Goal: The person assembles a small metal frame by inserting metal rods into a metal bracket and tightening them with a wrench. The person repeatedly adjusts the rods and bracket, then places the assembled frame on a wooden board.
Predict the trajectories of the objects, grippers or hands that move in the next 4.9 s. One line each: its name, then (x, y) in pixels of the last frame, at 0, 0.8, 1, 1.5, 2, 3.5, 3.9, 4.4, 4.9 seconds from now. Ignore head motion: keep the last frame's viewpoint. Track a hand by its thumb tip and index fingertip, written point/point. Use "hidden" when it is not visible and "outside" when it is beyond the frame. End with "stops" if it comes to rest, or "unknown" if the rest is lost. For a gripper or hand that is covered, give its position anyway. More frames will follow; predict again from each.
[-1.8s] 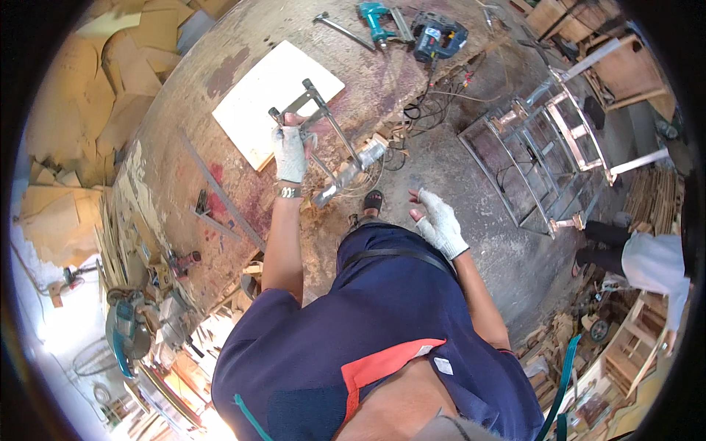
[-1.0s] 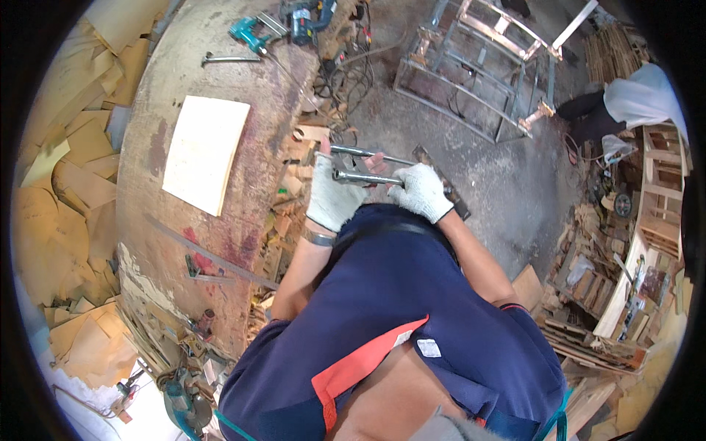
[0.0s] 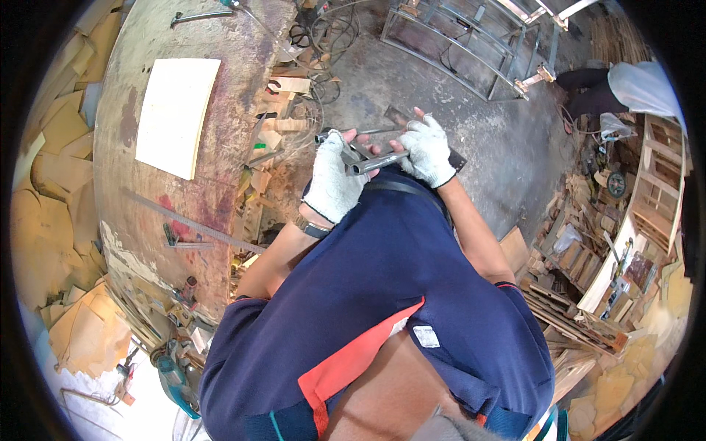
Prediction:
metal bracket of two tubes with crossbars: (357, 152) (199, 107) (201, 84) (211, 83) (210, 76) (210, 66) (240, 87) (254, 89) (200, 71)
flat metal plate with two rods: (419, 135) (220, 121) (219, 96) (213, 92) (202, 107) (197, 101) (230, 89) (247, 87) (188, 99)
left hand: (339, 129)/(361, 135) (189, 113)/(191, 109) (191, 98)/(191, 92) (209, 104)/(203, 96) (225, 104)/(201, 101) (229, 103)/(210, 99) (228, 104)/(210, 100) (228, 106)/(211, 102) (233, 101)/(211, 100)
right hand: (391, 144)/(401, 147) (229, 101)/(218, 91) (219, 86)/(217, 72) (218, 71)/(227, 77) (204, 84)/(207, 85) (207, 77)/(205, 86) (233, 87)/(236, 97) (245, 92)/(245, 99) (195, 76)/(200, 87)

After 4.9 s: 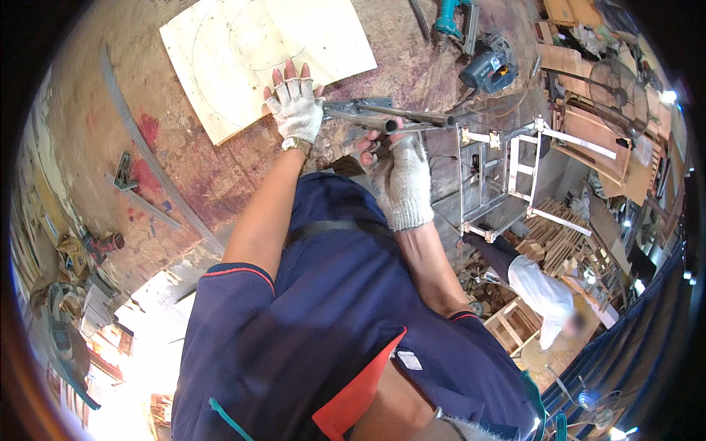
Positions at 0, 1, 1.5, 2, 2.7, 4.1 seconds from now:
metal bracket of two tubes with crossbars: (410, 123) (431, 131) (429, 137) stops
flat metal plate with two rods: (354, 107) (336, 112) (336, 111) (345, 107) stops
right hand: (404, 121)/(381, 121) (422, 131)/(399, 128) (415, 136)/(396, 129) (419, 132)/(392, 129) stops

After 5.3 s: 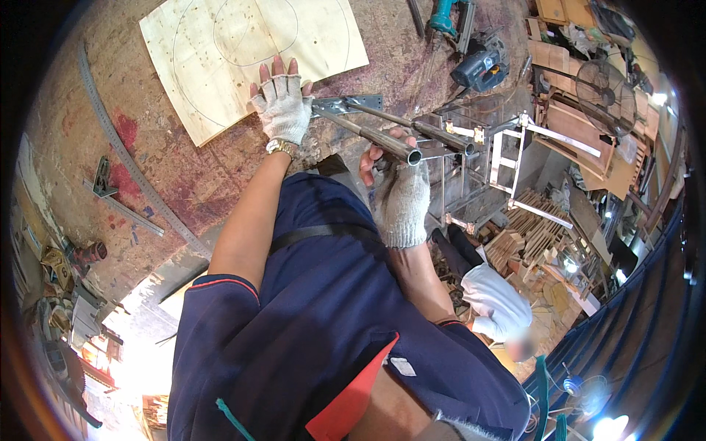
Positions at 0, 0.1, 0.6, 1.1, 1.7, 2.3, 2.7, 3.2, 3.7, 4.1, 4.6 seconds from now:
metal bracket of two tubes with crossbars: (422, 146) (422, 145) (412, 144) (417, 144) (417, 144) (418, 144) (425, 147) (474, 136) (394, 72) stops
right hand: (418, 139)/(391, 132) (417, 137)/(390, 132) (410, 135)/(385, 129) (410, 134)/(384, 128) (412, 134)/(380, 131) (411, 133)/(380, 130) (422, 138)/(388, 130) (484, 142)/(465, 138) (397, 80)/(389, 80) (377, 133)/(367, 133) (341, 211)/(342, 213)

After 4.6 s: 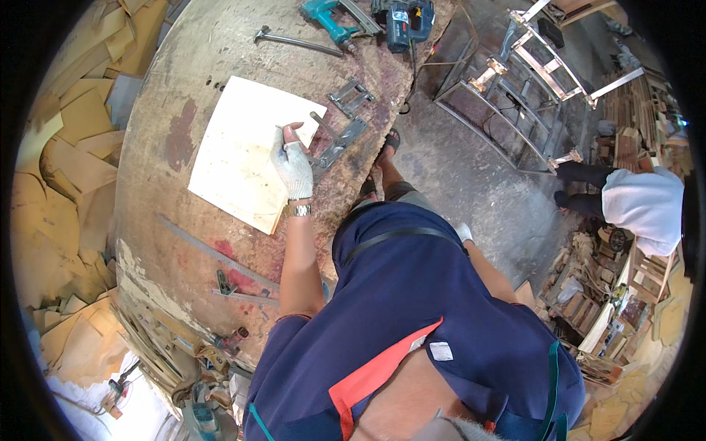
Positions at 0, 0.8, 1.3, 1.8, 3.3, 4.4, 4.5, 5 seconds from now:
flat metal plate with two rods: (336, 148) (336, 148) (334, 158) (334, 148) (396, 173) (382, 160) (385, 161) (369, 169)
left hand: (286, 127)/(302, 126) (312, 153)/(322, 161) (348, 194)/(356, 201) (348, 198)/(350, 204) (396, 190)/(405, 194) (362, 146)/(371, 147) (365, 146)/(374, 148) (345, 148)/(354, 155)
right hand: (446, 224)/(451, 226) (416, 154)/(407, 167) (346, 167)/(344, 173) (343, 166)/(348, 177) (398, 174)/(416, 177) (377, 171)/(389, 170) (378, 173)/(392, 172) (370, 185)/(378, 186)

